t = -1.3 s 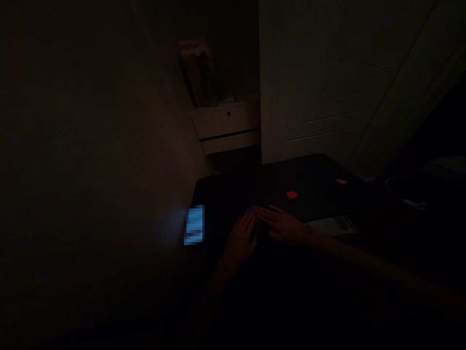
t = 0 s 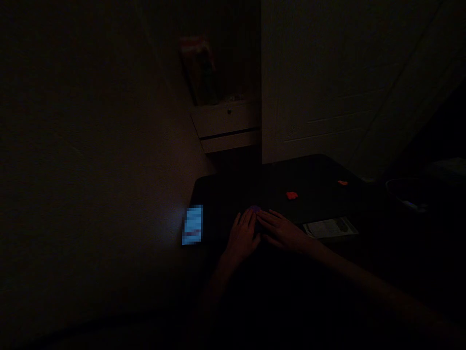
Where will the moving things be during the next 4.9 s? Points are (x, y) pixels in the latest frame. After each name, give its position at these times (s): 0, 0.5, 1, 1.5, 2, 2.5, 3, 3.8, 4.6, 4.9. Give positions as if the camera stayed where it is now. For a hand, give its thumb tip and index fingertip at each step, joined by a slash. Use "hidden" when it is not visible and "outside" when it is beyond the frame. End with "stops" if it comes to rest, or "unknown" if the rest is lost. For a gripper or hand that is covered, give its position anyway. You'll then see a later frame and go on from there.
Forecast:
left hand: (257, 234)/(258, 212) (257, 235)/(262, 213) (256, 235)/(262, 213) (256, 236)/(259, 212) (257, 236)/(259, 212) (265, 236)/(259, 212) (252, 219)/(258, 211) stops
right hand: (265, 236)/(254, 218) (269, 239)/(257, 221) (269, 237)/(257, 221) (266, 226)/(256, 213) (269, 223)/(257, 212) (269, 227)/(266, 207) (270, 232)/(255, 219) (261, 235)/(253, 224) (262, 235)/(251, 224) (266, 235)/(253, 225)

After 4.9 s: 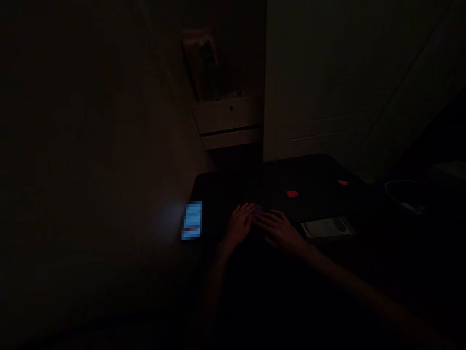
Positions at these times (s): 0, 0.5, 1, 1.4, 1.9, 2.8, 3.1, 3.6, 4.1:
right hand: (265, 233)/(252, 222) (265, 232)/(252, 222) (261, 232)/(252, 219) (263, 232)/(254, 219) (265, 229)/(259, 216) (266, 231)/(257, 218) (267, 228)/(259, 215) (267, 230)/(258, 216) (261, 231)/(254, 215)

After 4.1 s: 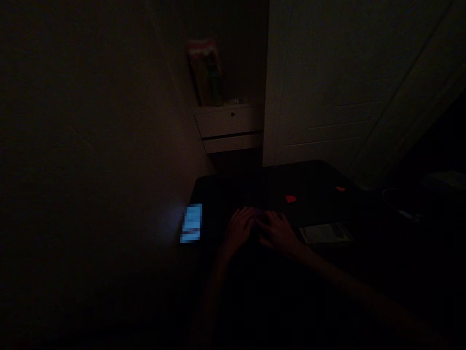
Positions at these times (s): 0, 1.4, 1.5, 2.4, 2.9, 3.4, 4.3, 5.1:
right hand: (260, 235)/(253, 219) (267, 235)/(259, 217) (268, 235)/(259, 217) (262, 224)/(255, 214) (261, 225)/(254, 216) (263, 226)/(255, 217) (267, 228)/(254, 220) (267, 227)/(255, 217)

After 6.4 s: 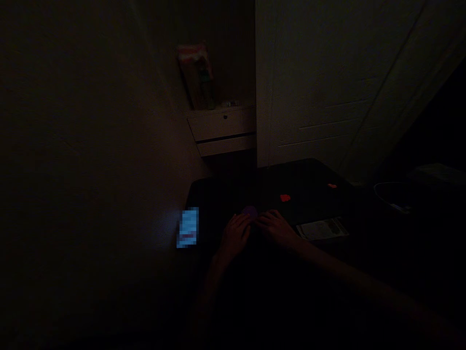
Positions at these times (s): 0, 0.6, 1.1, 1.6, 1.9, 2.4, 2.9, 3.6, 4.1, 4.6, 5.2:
left hand: (249, 227)/(255, 219) (249, 229)/(254, 219) (249, 228)/(253, 216) (249, 228)/(255, 218) (249, 229)/(256, 220) (246, 224)/(250, 215) (247, 222)/(248, 215) (248, 222)/(241, 202) (236, 218)/(241, 214) (244, 221)/(245, 212) (258, 235)/(257, 218)
right hand: (261, 229)/(252, 224) (263, 226)/(250, 216) (259, 226)/(252, 220) (263, 222)/(252, 215) (261, 215)/(253, 207) (257, 216)/(253, 211) (257, 218)/(249, 211) (254, 221)/(251, 204) (261, 227)/(252, 225) (263, 229)/(254, 216) (267, 231)/(255, 220)

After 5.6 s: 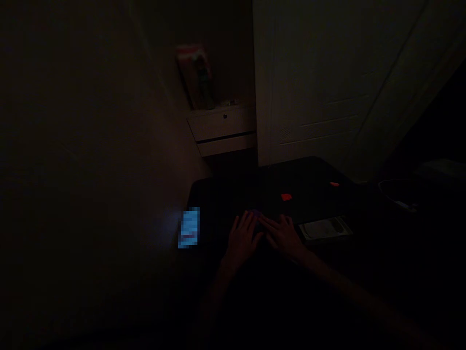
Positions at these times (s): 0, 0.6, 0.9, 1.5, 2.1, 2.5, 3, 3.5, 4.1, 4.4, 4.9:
left hand: (261, 234)/(260, 216) (266, 235)/(262, 215) (265, 236)/(261, 214) (262, 232)/(261, 214) (263, 232)/(261, 214) (262, 233)/(259, 213) (258, 235)/(253, 211) (256, 226)/(253, 213) stops
right hand: (267, 234)/(257, 219) (274, 225)/(261, 214) (272, 226)/(259, 214) (271, 219)/(261, 210) (268, 213)/(258, 205) (267, 214)/(257, 209) (266, 214)/(258, 207) (257, 208)/(256, 202) (259, 210)/(255, 197) (258, 210)/(252, 199) (257, 212)/(250, 198)

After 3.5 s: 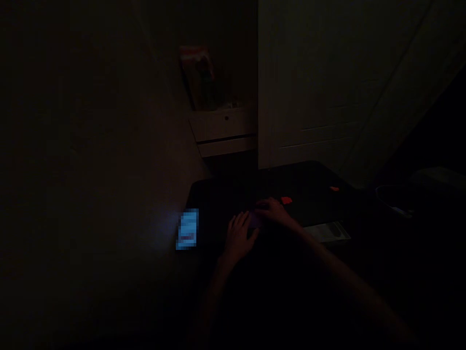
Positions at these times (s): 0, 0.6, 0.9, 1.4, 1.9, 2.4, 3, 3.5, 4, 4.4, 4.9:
right hand: (257, 211)/(256, 205) (259, 213)/(255, 200) (257, 213)/(252, 202) (257, 215)/(250, 200) (256, 218)/(248, 200) (253, 215)/(248, 199) (253, 217)/(247, 199) (251, 216)/(247, 200) (258, 220)/(249, 204) (258, 220)/(246, 201) (259, 217)/(251, 214)

